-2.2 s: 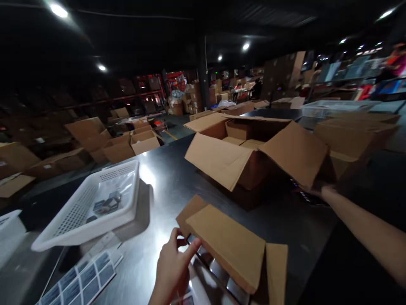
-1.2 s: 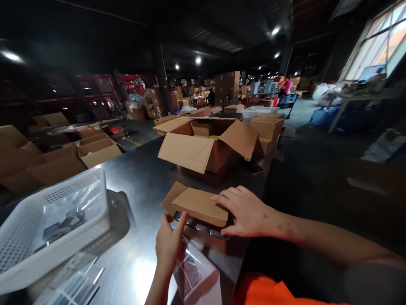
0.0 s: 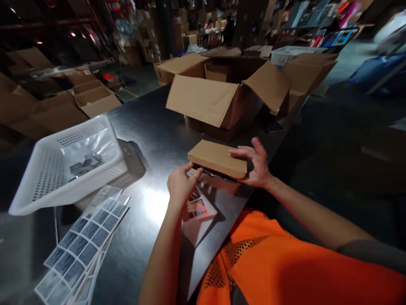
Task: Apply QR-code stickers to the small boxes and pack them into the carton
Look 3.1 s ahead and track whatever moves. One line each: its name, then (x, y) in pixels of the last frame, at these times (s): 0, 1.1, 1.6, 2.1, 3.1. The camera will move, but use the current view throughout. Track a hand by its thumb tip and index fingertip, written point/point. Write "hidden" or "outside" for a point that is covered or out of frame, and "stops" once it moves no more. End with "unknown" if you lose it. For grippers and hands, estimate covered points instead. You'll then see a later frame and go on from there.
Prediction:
small brown cardboard carton: (218, 165) (216, 163) (217, 163) (218, 162) (255, 180)
partly used QR sticker sheet: (198, 212) (195, 209) (195, 208) (196, 208) (168, 191)
right hand: (229, 178)/(245, 140) (236, 189)/(227, 175) (235, 182)/(227, 176) (234, 192)/(226, 183) (252, 195)/(235, 148)

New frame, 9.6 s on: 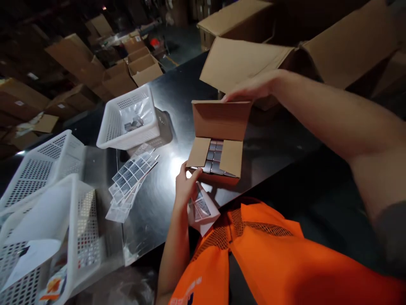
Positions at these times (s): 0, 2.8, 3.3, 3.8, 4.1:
small brown cardboard carton: (217, 154) (195, 132) (198, 136) (195, 127) (196, 120)
partly used QR sticker sheet: (203, 208) (175, 174) (183, 178) (176, 179) (174, 175)
left hand: (200, 168)/(194, 163) (188, 148)/(181, 144) (186, 156)/(181, 147) (181, 153)/(175, 141) (184, 145)/(173, 134)
right hand: (226, 92)/(231, 106) (219, 148)/(217, 134) (219, 147)/(217, 124) (221, 138)/(214, 113) (214, 129)/(212, 101)

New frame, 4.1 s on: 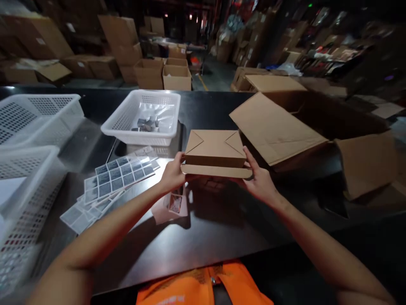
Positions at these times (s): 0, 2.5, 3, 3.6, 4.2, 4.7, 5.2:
small brown cardboard carton: (216, 152) (202, 133) stops
partly used QR sticker sheet: (171, 203) (157, 230) (162, 251) (177, 290) (174, 228) (178, 231) (163, 248)
small dark glossy box: hidden hidden hidden hidden (223, 185) (224, 178) (181, 212)
left hand: (196, 175)/(189, 157) (127, 220)/(135, 211) (129, 243)/(138, 229) (168, 274)/(157, 245) (182, 209)/(174, 204) (175, 202)/(171, 200) (183, 217)/(180, 194)

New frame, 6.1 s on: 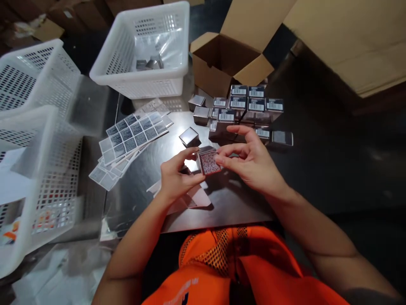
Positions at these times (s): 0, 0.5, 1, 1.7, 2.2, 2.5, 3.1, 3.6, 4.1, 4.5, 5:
partly used QR sticker sheet: (189, 197) (189, 196) (191, 196) (189, 205) (194, 194) (200, 204) (198, 208) (203, 202) (193, 212) (183, 209) (181, 195)
small dark glossy box: (209, 161) (209, 160) (209, 161) (207, 170) (281, 138) stops
small dark glossy box: (282, 139) (282, 139) (282, 139) (282, 139) (282, 139) (282, 139) (282, 139) (282, 139) (286, 155) (217, 177) (199, 164)
QR-code sticker: (211, 162) (211, 161) (211, 162) (211, 171) hidden hidden hidden hidden hidden hidden hidden
QR-code sticker: hidden hidden hidden hidden hidden hidden hidden (301, 151) (277, 136) (218, 179) (199, 167)
left hand: (208, 169)/(199, 150) (207, 170)/(199, 150) (207, 170)/(198, 150) (209, 184)/(198, 153) (195, 169)/(194, 170) (214, 179)/(209, 163) (211, 172)/(203, 171) (212, 168)/(205, 171) (198, 171)/(199, 176) (218, 197)/(210, 151) (200, 167)/(195, 151)
right hand: (213, 159)/(225, 131) (213, 158)/(226, 133) (213, 157)/(227, 131) (219, 174)/(214, 147) (285, 167)/(310, 148) (205, 175)/(203, 170) (233, 176)/(237, 157) (280, 163)/(304, 147) (290, 161)/(324, 141) (227, 184)/(221, 144) (207, 164)/(208, 160)

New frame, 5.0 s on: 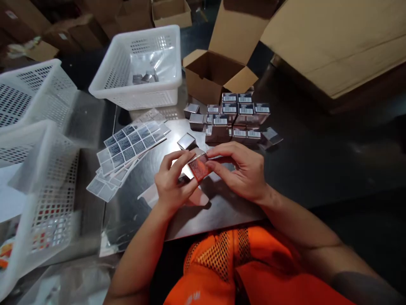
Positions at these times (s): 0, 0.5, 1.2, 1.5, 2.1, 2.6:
partly used QR sticker sheet: (184, 197) (181, 194) (173, 193) stops
right hand: (207, 164)/(208, 160) (212, 160)/(206, 161) (210, 163)/(212, 164) (211, 161)/(215, 165) (209, 160)/(203, 162) (211, 158)/(205, 161)

